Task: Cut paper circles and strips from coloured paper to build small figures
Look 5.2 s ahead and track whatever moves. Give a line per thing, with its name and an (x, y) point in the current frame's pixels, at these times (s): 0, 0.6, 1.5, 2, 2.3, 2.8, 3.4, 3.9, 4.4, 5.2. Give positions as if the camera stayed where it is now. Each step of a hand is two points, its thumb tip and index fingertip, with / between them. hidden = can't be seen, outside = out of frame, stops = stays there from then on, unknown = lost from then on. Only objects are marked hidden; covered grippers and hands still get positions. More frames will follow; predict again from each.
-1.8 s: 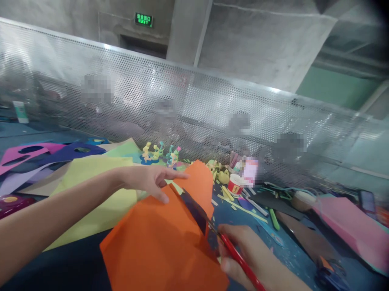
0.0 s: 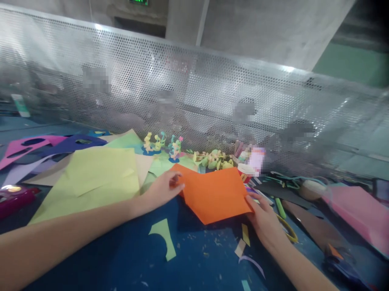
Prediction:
large orange paper sheet: (218, 195) (212, 186) (200, 201) (190, 228) (193, 224) (200, 225) (212, 235) (220, 233) (221, 239) (217, 223)
left hand: (183, 184)/(183, 178) (190, 217)/(199, 205) (180, 188)/(183, 175) (183, 181)/(198, 206) (189, 192)/(198, 210) (195, 194)/(216, 211) (195, 190)/(217, 215) (209, 216)/(211, 217) (207, 214)/(209, 218) (201, 205)/(204, 206)
right hand: (246, 195)/(247, 194) (231, 206)/(233, 185) (225, 238)/(217, 232) (217, 284)/(207, 286) unknown

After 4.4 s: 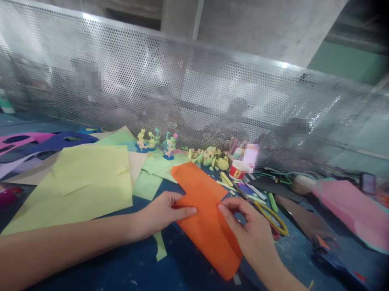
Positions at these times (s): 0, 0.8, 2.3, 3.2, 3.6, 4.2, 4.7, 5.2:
large orange paper sheet: (211, 234) (208, 219) (208, 198) (208, 197) (205, 184) (223, 196) (209, 178) (209, 183)
left hand: (198, 210)/(201, 214) (192, 201)/(196, 203) (193, 202)/(192, 198) (191, 201)/(193, 203) (188, 193)/(190, 192) (204, 214)/(207, 214) (196, 195)/(199, 194) (194, 194)/(197, 193)
right hand: (222, 206)/(221, 209) (240, 193)/(224, 196) (232, 199)/(226, 206) (233, 196)/(230, 205) (240, 196)/(220, 191) (196, 233)/(192, 215) (232, 194)/(218, 185) (221, 202)/(209, 196)

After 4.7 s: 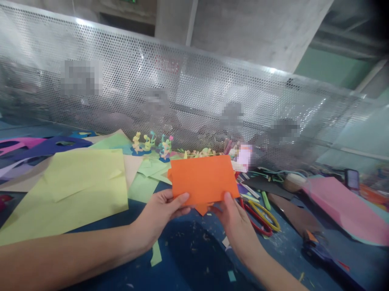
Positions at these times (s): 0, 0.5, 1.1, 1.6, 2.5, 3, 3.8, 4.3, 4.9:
large orange paper sheet: (204, 179) (204, 184) (211, 193) (212, 193) (210, 193) (203, 199) (195, 188) (192, 186) (200, 192)
left hand: (191, 196)/(195, 195) (189, 195)/(193, 194) (196, 216)/(198, 213) (195, 211)/(199, 212) (196, 214)/(199, 213) (197, 219)/(199, 217) (195, 209)/(196, 206) (192, 207)/(194, 205) (196, 216)/(199, 212)
right hand: (225, 194)/(212, 185) (216, 202)/(204, 197) (210, 205)/(209, 191) (211, 205)/(212, 191) (217, 202)/(218, 191) (211, 206)/(204, 201) (218, 201)/(211, 204) (232, 192)/(224, 194) (198, 219)/(196, 216)

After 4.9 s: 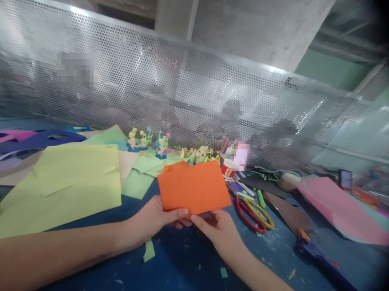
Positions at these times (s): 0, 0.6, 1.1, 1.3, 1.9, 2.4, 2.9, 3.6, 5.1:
large orange paper sheet: (194, 188) (186, 183) (192, 188) (198, 187) (208, 220) (189, 229) (184, 226) (197, 206) (180, 187)
red and yellow handled scissors: (247, 209) (247, 209) (247, 209) (247, 209) (247, 209) (247, 209) (247, 209) (247, 209) (248, 200)
left hand: (189, 212)/(192, 209) (187, 205)/(189, 205) (189, 211)/(190, 210) (191, 215)/(193, 215) (174, 185)/(183, 193) (185, 206)/(188, 193) (184, 204)/(189, 192) (178, 199)/(177, 186) (169, 188)/(181, 172)
right hand: (191, 216)/(189, 213) (219, 193)/(219, 194) (203, 204)/(201, 209) (209, 199)/(207, 207) (223, 200)/(216, 197) (206, 205)/(195, 204) (205, 219)/(195, 202) (225, 191)/(223, 187) (236, 199)/(252, 204)

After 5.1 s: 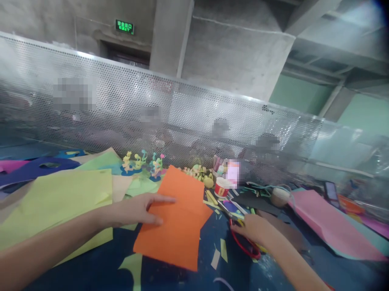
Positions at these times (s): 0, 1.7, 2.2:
large orange paper sheet: (174, 218) (163, 214) (162, 216)
red and yellow handled scissors: (238, 226) (216, 235) (217, 236)
left hand: (163, 220)/(175, 201) (155, 202)/(169, 181) (154, 202)/(168, 182)
right hand: (229, 223)/(244, 228) (216, 231)/(226, 252) (216, 230)/(223, 261)

